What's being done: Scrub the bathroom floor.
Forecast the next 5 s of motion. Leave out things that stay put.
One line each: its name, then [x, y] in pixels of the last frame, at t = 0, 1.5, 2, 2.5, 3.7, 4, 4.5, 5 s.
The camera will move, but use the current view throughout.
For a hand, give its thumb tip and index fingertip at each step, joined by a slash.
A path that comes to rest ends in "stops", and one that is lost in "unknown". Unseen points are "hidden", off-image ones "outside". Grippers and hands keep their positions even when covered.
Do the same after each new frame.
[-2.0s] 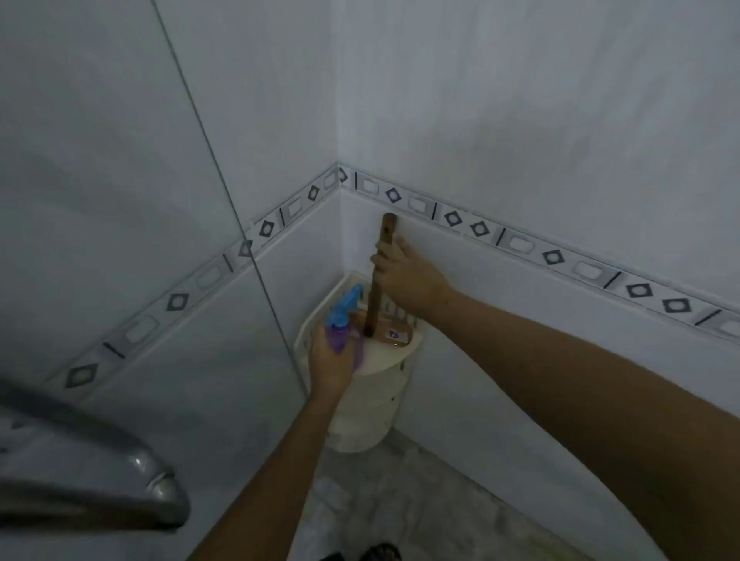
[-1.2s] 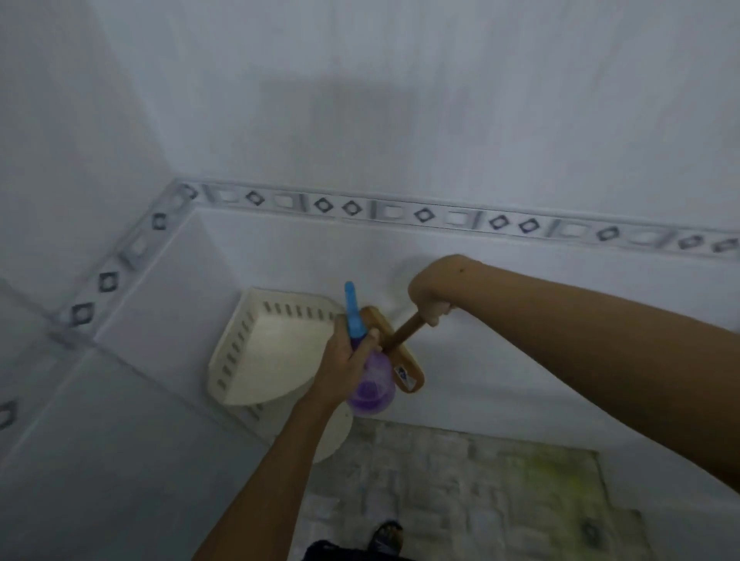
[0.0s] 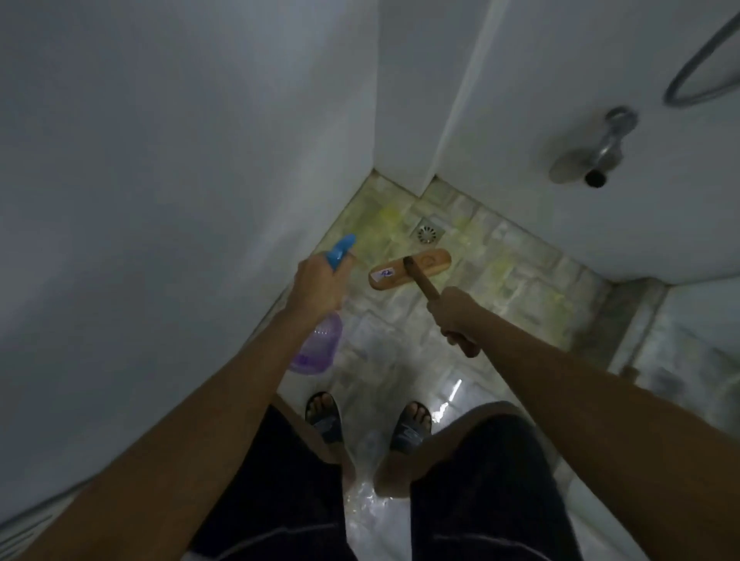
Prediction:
wooden scrub brush: [412, 270] [359, 271] [340, 277] [335, 258] [358, 250] [382, 207] [380, 221] [372, 203]
purple spray bottle with blue nozzle: [321, 327] [292, 280] stops
left hand: [352, 250]/[342, 277] [308, 228]/[302, 248] [308, 229]/[302, 250] [316, 233]/[308, 252] [306, 226]/[301, 246] stops
right hand: [434, 304]/[436, 311] [374, 292]/[383, 298] [356, 300]/[363, 304] [351, 280]/[358, 284] [371, 274]/[379, 281] [387, 227]/[391, 234] [388, 241]/[394, 249] [365, 225]/[358, 229]

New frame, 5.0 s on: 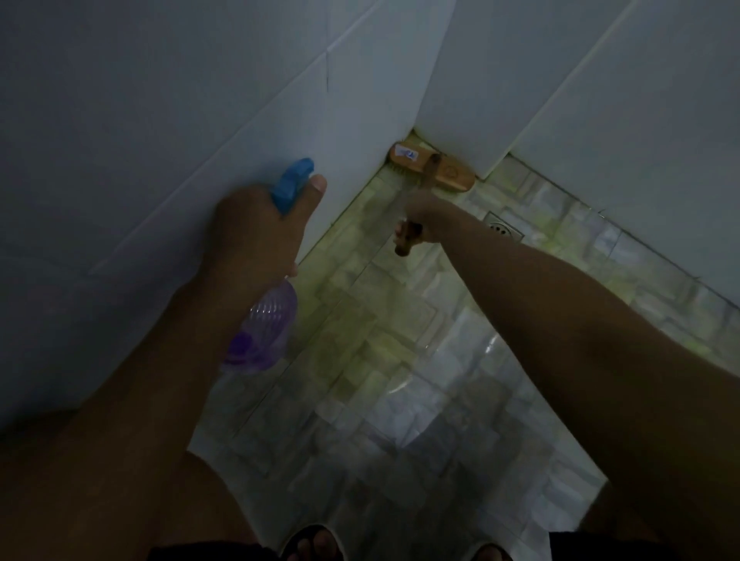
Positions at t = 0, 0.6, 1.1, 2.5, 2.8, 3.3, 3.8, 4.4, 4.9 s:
wooden scrub brush: [431, 168] [438, 150] [440, 153] [358, 330] [293, 319] [270, 327] [345, 289] [378, 331] [337, 328]
purple spray bottle with blue nozzle: [267, 301] [265, 302] [262, 307] [139, 504] [112, 525] [115, 503] [92, 498] [132, 470] [145, 442]
left hand: [324, 173]/[298, 231] [324, 177]/[296, 233] [321, 178]/[294, 233] [199, 329]/[193, 368] [177, 345]/[168, 377] [179, 327]/[175, 369] [153, 323]/[153, 359] [210, 313]/[195, 353] [222, 289]/[209, 335]
right hand: [411, 210]/[400, 215] [406, 184]/[401, 192] [408, 186]/[401, 196] [401, 355]/[417, 363] [334, 351]/[347, 358] [309, 356]/[324, 363] [377, 322]/[387, 331] [416, 364]/[429, 376] [357, 370]/[365, 386]

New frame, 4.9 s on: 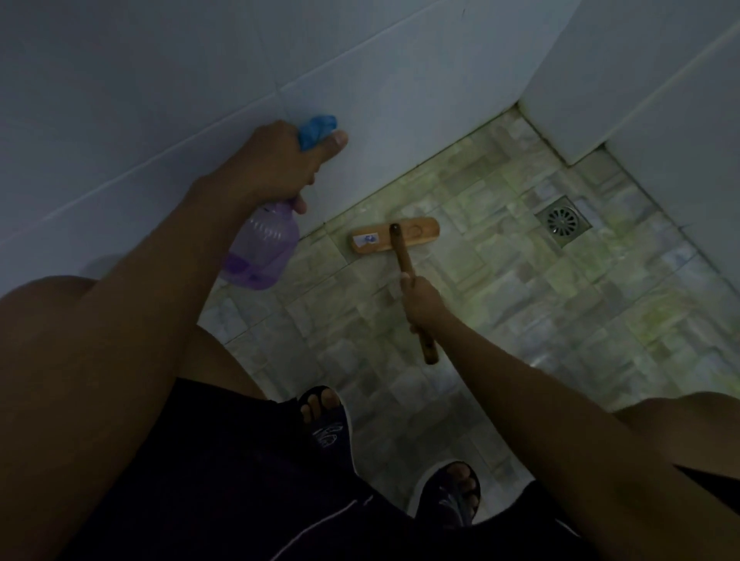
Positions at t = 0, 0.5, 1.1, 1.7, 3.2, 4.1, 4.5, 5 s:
wooden scrub brush: [398, 237] [418, 208] [435, 303] [496, 282] [481, 159] [501, 208] [450, 184] [408, 204]
purple spray bottle with blue nozzle: [268, 221] [268, 239] [352, 228] [380, 222] [371, 175] [384, 173] [317, 216] [236, 269]
left hand: [350, 128]/[324, 171] [350, 154]/[322, 190] [443, 179]/[411, 198] [467, 181]/[430, 197] [445, 100]/[411, 134] [459, 96]/[417, 137] [392, 137]/[355, 177] [297, 169]/[273, 213]
right hand: [403, 275]/[404, 294] [434, 234]/[441, 256] [435, 339]/[428, 362] [486, 310]/[469, 330] [474, 190]/[469, 200] [503, 235]/[499, 260] [450, 209]/[447, 224] [420, 226]/[424, 246]

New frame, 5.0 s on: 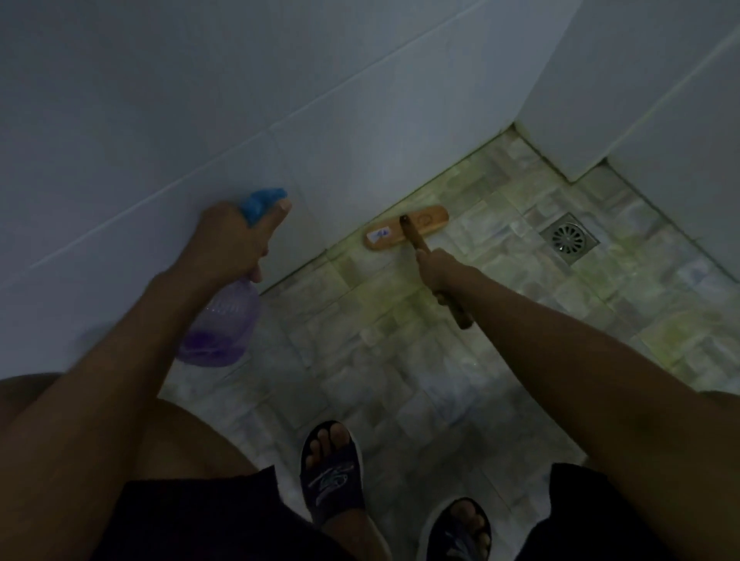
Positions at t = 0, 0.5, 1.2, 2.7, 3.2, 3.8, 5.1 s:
wooden scrub brush: [408, 228] [390, 289] [433, 268] [520, 319] [566, 326] [618, 301] [610, 201]
purple spray bottle with blue nozzle: [231, 301] [233, 310] [250, 279] [367, 256] [443, 263] [451, 240] [428, 219]
left hand: [290, 200]/[269, 243] [297, 203]/[273, 241] [318, 183]/[292, 219] [459, 207]/[412, 228] [548, 232]/[500, 243] [554, 197]/[507, 211] [515, 150]/[468, 176]
right hand: [420, 249]/[426, 269] [417, 316]/[430, 339] [455, 298]/[462, 320] [535, 353]/[531, 380] [559, 362]/[552, 387] [612, 336]/[606, 355] [594, 236]/[590, 241]

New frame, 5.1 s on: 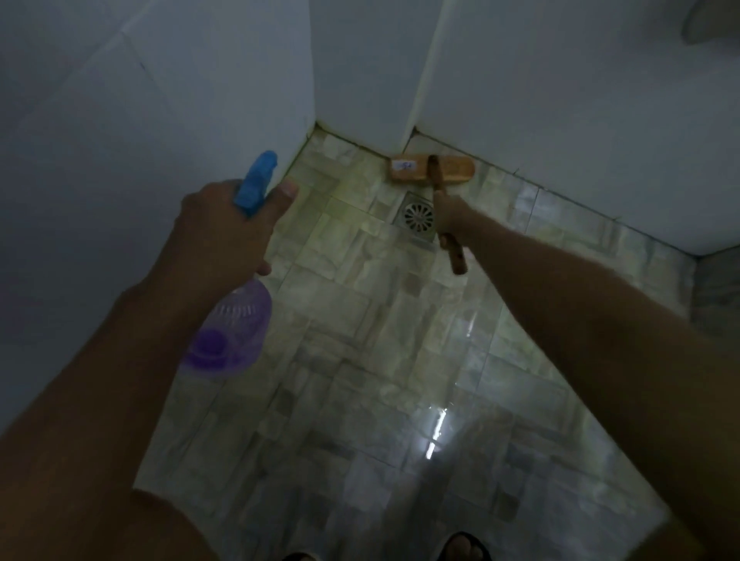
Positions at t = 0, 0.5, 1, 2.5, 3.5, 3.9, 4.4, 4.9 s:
wooden scrub brush: [434, 171] [367, 172] [349, 193] [233, 324] [340, 287] [346, 313] [498, 301] [587, 380]
purple spray bottle with blue nozzle: [237, 301] [201, 316] [153, 317] outside [122, 494] [221, 384] [383, 333] [475, 357]
left hand: [294, 180]/[265, 222] [259, 194]/[227, 238] [195, 180]/[172, 232] outside [176, 318]/[157, 384] [279, 245]/[258, 301] [471, 251]/[434, 277] [581, 307]/[534, 324]
right hand: [436, 210]/[436, 214] [377, 196]/[379, 209] [367, 212]/[379, 229] [267, 344]/[292, 350] [379, 304]/[401, 315] [381, 339]/[398, 358] [507, 333]/[505, 361] [591, 424]/[574, 457]

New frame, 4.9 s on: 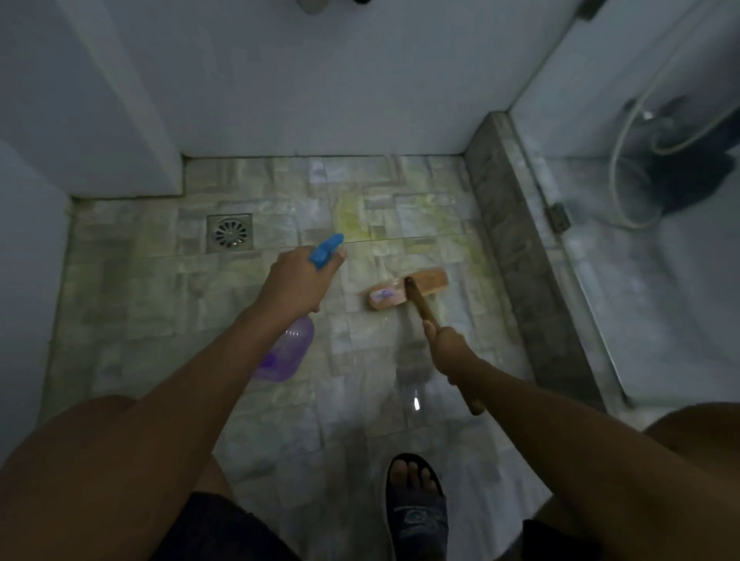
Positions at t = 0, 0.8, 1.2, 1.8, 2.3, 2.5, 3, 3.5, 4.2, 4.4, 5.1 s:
wooden scrub brush: [413, 289] [477, 285] [489, 298] [475, 261] [440, 217] [428, 239] [394, 224] [371, 219] [366, 158] [354, 195] [440, 194]
purple spray bottle with blue nozzle: [291, 331] [374, 324] [376, 318] [377, 241] [328, 266] [317, 273] [291, 275] [284, 272] [283, 268] [288, 267] [336, 245]
left hand: [344, 247]/[324, 278] [446, 258]/[412, 280] [447, 257]/[413, 279] [449, 180]/[410, 209] [376, 205]/[348, 233] [355, 214]/[332, 239] [312, 208]/[296, 235] [289, 203]/[285, 230] [293, 199]/[289, 225] [302, 198]/[295, 225] [380, 195]/[349, 213]
right hand: [429, 319]/[434, 349] [479, 306]/[472, 330] [496, 320]/[491, 346] [497, 282]/[497, 292] [454, 238]/[458, 260] [452, 259]/[462, 283] [420, 243]/[433, 263] [404, 233]/[417, 250] [377, 178]/[384, 196] [381, 216]/[394, 235] [458, 213]/[467, 236]

